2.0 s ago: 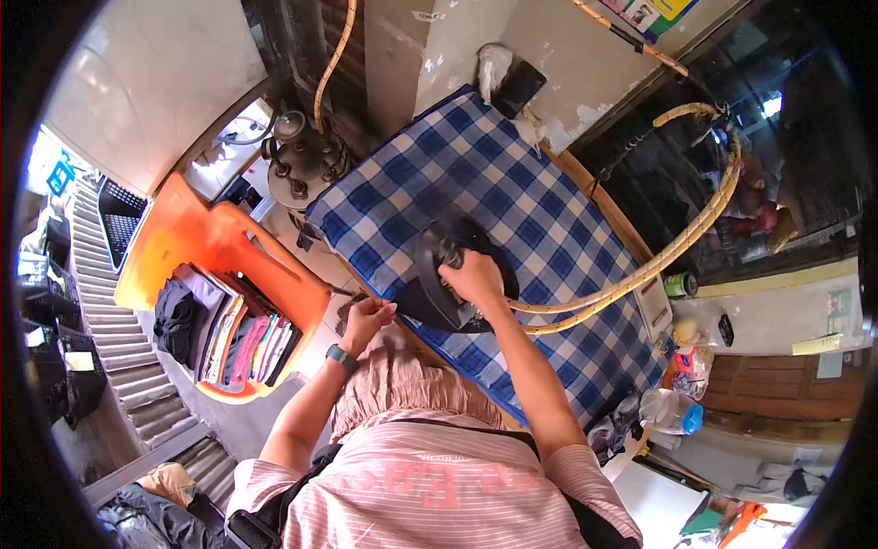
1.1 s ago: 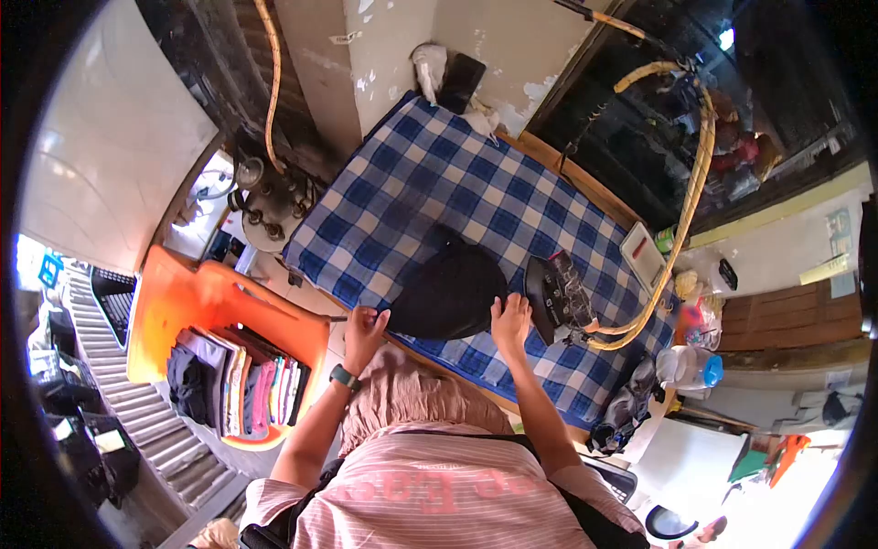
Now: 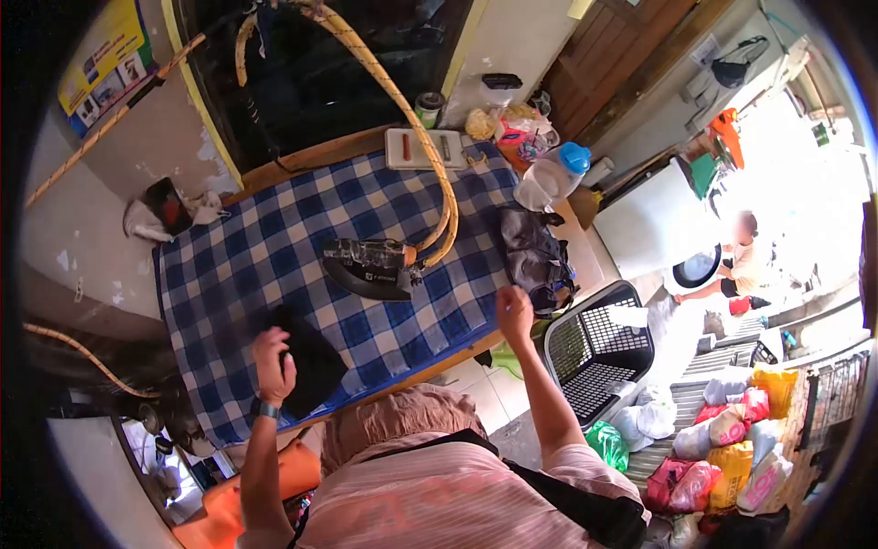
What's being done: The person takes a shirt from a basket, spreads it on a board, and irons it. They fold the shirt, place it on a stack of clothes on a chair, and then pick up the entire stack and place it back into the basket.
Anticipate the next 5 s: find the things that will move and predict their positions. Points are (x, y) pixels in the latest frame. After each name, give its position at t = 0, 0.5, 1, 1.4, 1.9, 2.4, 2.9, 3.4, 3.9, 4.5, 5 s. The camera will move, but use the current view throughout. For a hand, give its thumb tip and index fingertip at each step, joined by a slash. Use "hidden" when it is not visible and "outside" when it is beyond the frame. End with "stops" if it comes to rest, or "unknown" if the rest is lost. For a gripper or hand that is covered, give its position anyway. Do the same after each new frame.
small black garment: (532, 254) (560, 230) (423, 360) (400, 368) (395, 333) (348, 289) (281, 289) (282, 292) (301, 415) (372, 344) (387, 335)
left hand: (289, 348)/(280, 338) (283, 327)/(250, 324) (418, 361)/(406, 299) (396, 381)/(400, 334) (374, 358)/(370, 343) (304, 382)/(299, 363) (275, 356)/(273, 345) (252, 369)/(271, 379) (244, 387)/(284, 368) (270, 361)/(264, 354) (297, 359)/(294, 343)
right hand: (497, 292)/(501, 290) (571, 223)/(575, 222) (448, 352)/(449, 332) (423, 327)/(436, 317) (412, 338)/(425, 315) (347, 250)/(349, 228) (232, 314)/(247, 283) (259, 247)/(266, 223) (299, 448)/(285, 414) (367, 334)/(351, 309) (382, 321)/(373, 301)

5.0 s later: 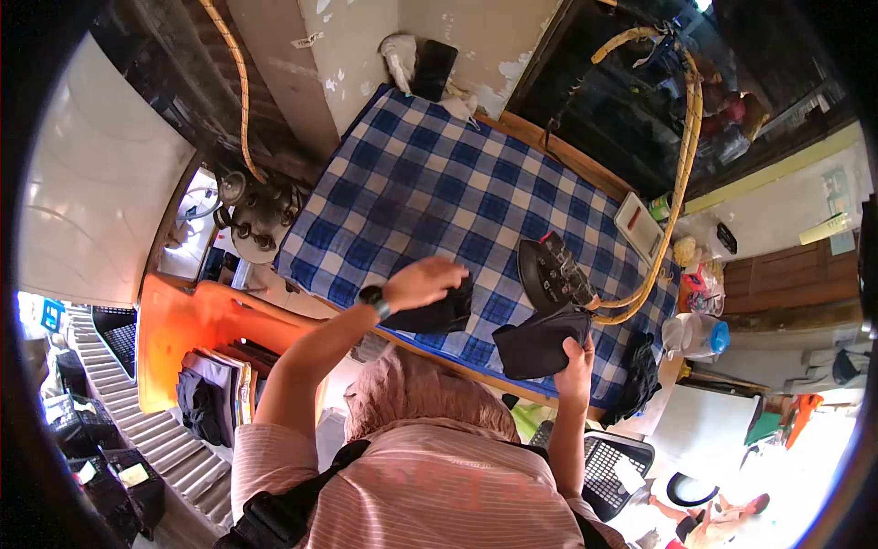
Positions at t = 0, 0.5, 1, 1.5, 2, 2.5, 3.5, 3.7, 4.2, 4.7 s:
black steam iron: (551, 274) (551, 274) (551, 274) (551, 274) (551, 274) (582, 268) (590, 274) stops
small black garment: (434, 307) (397, 300) (439, 313) hidden hidden hidden hidden hidden hidden hidden
small black garment: (539, 343) (439, 291) (446, 306) (336, 222) (348, 235) stops
black camisole top: (637, 376) (637, 376) (637, 376) (641, 377) (610, 366) (497, 262) stops
white ankle sock: (673, 335) (673, 335) (673, 335) (673, 335) (673, 335) (673, 335) (673, 335) (675, 325) (530, 339) (512, 361)
left hand: (446, 289)/(459, 277) (392, 272)/(395, 269) (441, 299)/(425, 273) (339, 236)/(319, 210) (366, 241)/(344, 232) (435, 278)/(430, 253) (499, 278)/(498, 264) (508, 290)/(510, 277) (508, 337)/(522, 318) (523, 354)/(523, 354)
right hand: (567, 338)/(566, 315) (480, 277)/(467, 277) (467, 295)/(487, 300) (632, 365)/(654, 373) (610, 334)/(615, 322) (596, 264)/(618, 241) (670, 339)/(674, 342) (671, 336)/(672, 336) (561, 341)/(572, 336) (578, 420)/(581, 417)

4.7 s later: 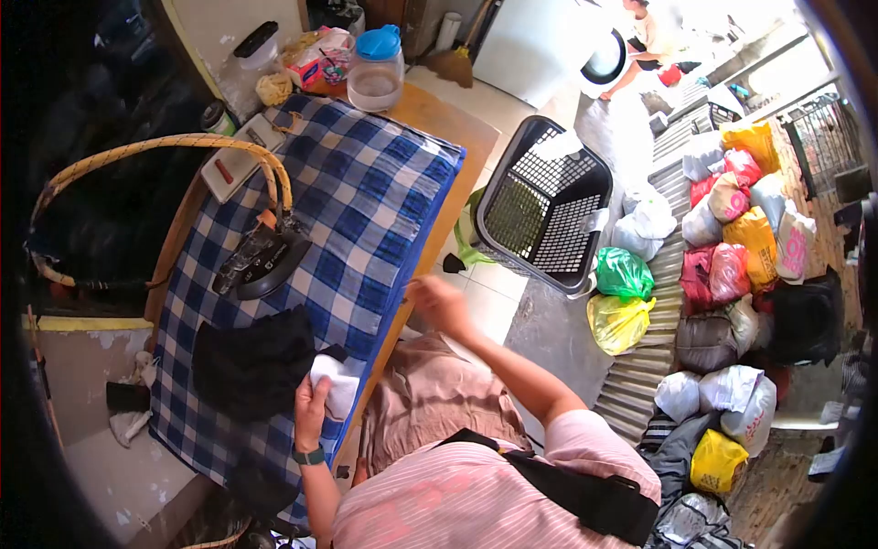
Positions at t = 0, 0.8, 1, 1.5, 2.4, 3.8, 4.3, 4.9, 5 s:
black camisole top: (252, 364) (252, 364) (252, 364) (252, 364) (252, 373) (280, 345) (275, 365) (264, 385) (264, 388)
white ankle sock: (333, 386) (531, 254) (521, 246) (461, 292) (252, 492) stops
white ankle sock: (598, 220) (596, 220) (604, 209) (468, 283) (248, 498) stops
left hand: (325, 375)/(329, 368) (510, 233)/(512, 238) (501, 233)/(500, 235) (424, 291)/(427, 272) (238, 496)/(232, 505) (259, 463)/(262, 460) (256, 459)/(248, 466) (250, 371)/(271, 361) (267, 369)/(287, 360)
right hand: (422, 289)/(420, 282) (602, 216)/(592, 229) (603, 207)/(605, 209) (468, 258)/(466, 265) (282, 361)/(274, 348) (250, 286)/(229, 275) (279, 294)/(280, 286) (287, 365)/(288, 359) (282, 374)/(282, 367)

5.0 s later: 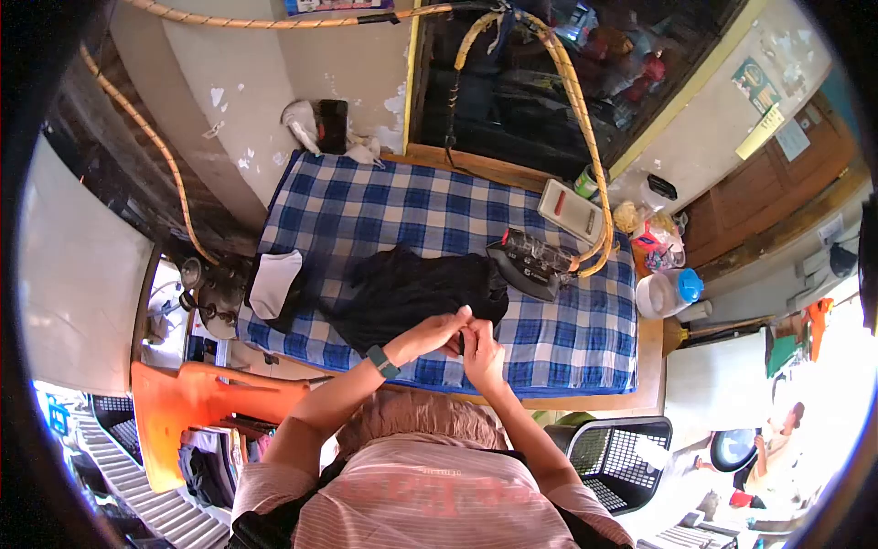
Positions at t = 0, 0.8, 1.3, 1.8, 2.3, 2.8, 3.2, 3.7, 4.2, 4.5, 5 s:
black camisole top: (414, 298) (382, 305) (385, 370) (457, 486) outside (454, 513) (478, 514) (428, 286) (423, 287) (426, 281) (422, 178)
left hand: (464, 310)/(467, 323) (411, 314)/(405, 307) (337, 380)/(355, 354) outside outside (363, 474)/(372, 469) (313, 460)/(334, 454) (353, 357)/(343, 345) (352, 358)/(340, 342) (332, 311)/(328, 312) (212, 201)/(206, 168)
right hand: (465, 324)/(472, 324) (453, 286)/(455, 287) (429, 321)/(419, 308) (435, 476)/(425, 472) outside/(443, 546) (500, 544)/(495, 536) (665, 487)/(649, 489) (517, 218)/(525, 201) (474, 344)/(478, 327) (499, 278)/(501, 273) (618, 103)/(617, 93)

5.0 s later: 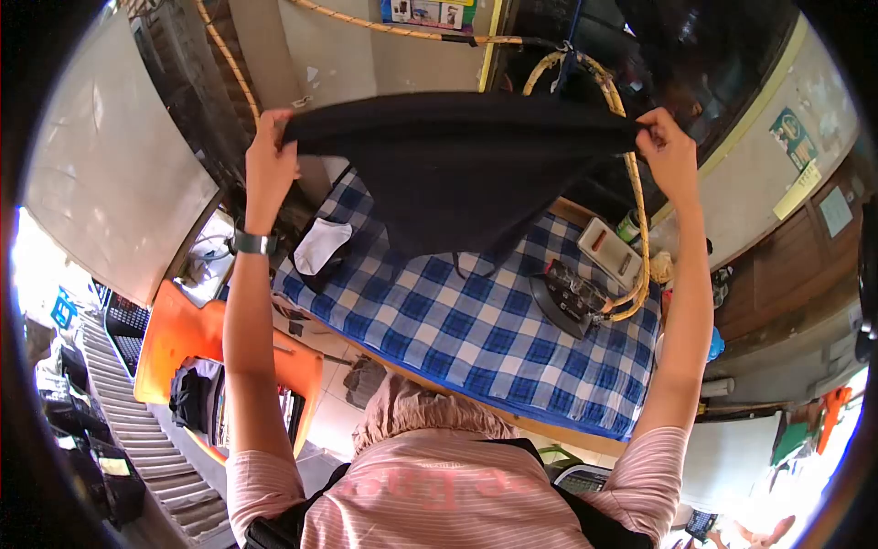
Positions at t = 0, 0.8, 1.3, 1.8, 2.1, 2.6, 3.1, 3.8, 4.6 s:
black steam iron: (568, 298) (568, 298) (568, 298) (568, 298) (568, 298) (570, 286) (417, 334) (582, 283) (578, 289)
black camisole top: (464, 167) (397, 154) (341, 214) (457, 282) (464, 282) (459, 293) (466, 278) (466, 278) (460, 311)
left hand: (294, 143)/(296, 117) (203, 167)/(219, 138) (230, 286)/(214, 264) (514, 359)/(512, 354) (484, 356)/(489, 348) (392, 341)/(385, 345) (360, 274)/(347, 267) (431, 220)/(428, 207) (410, 281)/(412, 272)
right hand: (639, 129)/(639, 120) (619, 66)/(597, 57) (527, 54)/(509, 60) (523, 221)/(527, 228) (552, 263)/(554, 248) (566, 275)/(572, 275) (415, 328)/(421, 315) (586, 268)/(596, 267) (541, 307)/(541, 295)

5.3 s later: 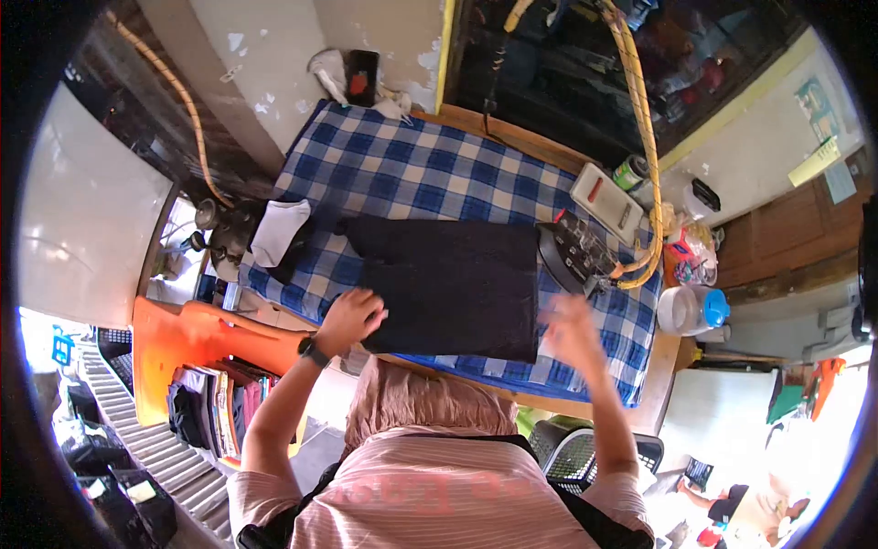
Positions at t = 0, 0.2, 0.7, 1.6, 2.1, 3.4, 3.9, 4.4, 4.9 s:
black steam iron: (575, 253) (573, 255) (530, 216) (574, 269) (589, 277) (407, 268) (572, 258) (572, 276) (572, 276)
black camisole top: (446, 287) (446, 287) (446, 287) (446, 287) (445, 260) (439, 254) (439, 254) (371, 254) (426, 289)
left hand: (385, 313)/(375, 308) (386, 263)/(381, 258) (329, 216)/(327, 213) (371, 348)/(373, 337) (366, 275)/(364, 265) (309, 263)/(307, 260) (376, 287)/(378, 267) (441, 314)/(415, 272) (435, 370)/(436, 345)
right hand: (553, 326)/(550, 312) (578, 246)/(586, 219) (518, 199)/(532, 198) (567, 270)/(586, 259) (534, 281)/(536, 263) (416, 266)/(431, 254) (580, 233)/(598, 240) (424, 224)/(427, 218) (480, 279)/(494, 245)

